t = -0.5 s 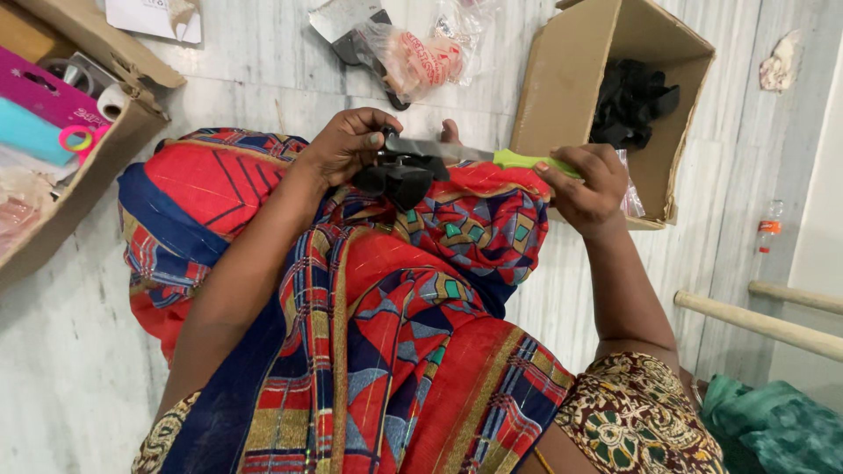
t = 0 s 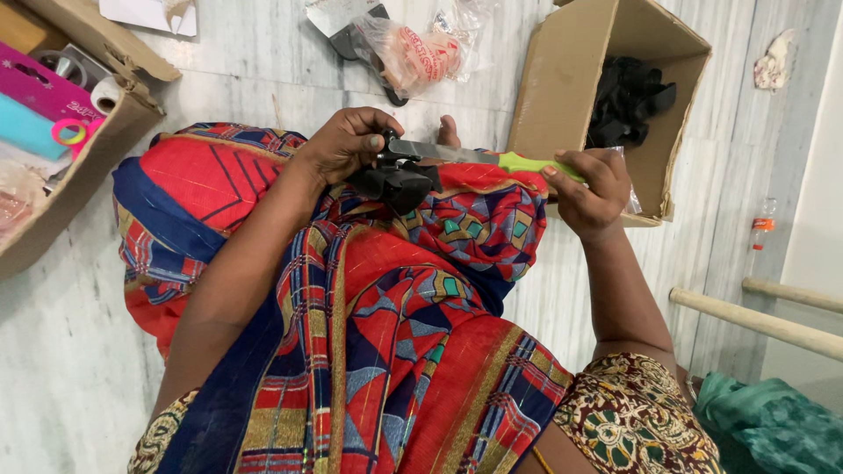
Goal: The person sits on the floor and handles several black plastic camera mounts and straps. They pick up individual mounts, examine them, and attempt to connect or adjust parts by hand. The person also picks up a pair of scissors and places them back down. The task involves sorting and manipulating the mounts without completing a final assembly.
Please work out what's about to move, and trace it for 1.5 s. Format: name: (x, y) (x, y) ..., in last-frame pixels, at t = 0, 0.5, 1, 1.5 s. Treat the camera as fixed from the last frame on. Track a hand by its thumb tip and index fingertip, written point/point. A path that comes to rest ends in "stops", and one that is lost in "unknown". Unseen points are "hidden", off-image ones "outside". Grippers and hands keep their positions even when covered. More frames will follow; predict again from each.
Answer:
left hand: (382, 140)/(396, 130) (382, 145)/(394, 132) (381, 142)/(387, 125) (374, 132)/(379, 117)
right hand: (548, 168)/(546, 170) (547, 171)/(543, 163) (540, 166)/(537, 163) (527, 180)/(520, 172)

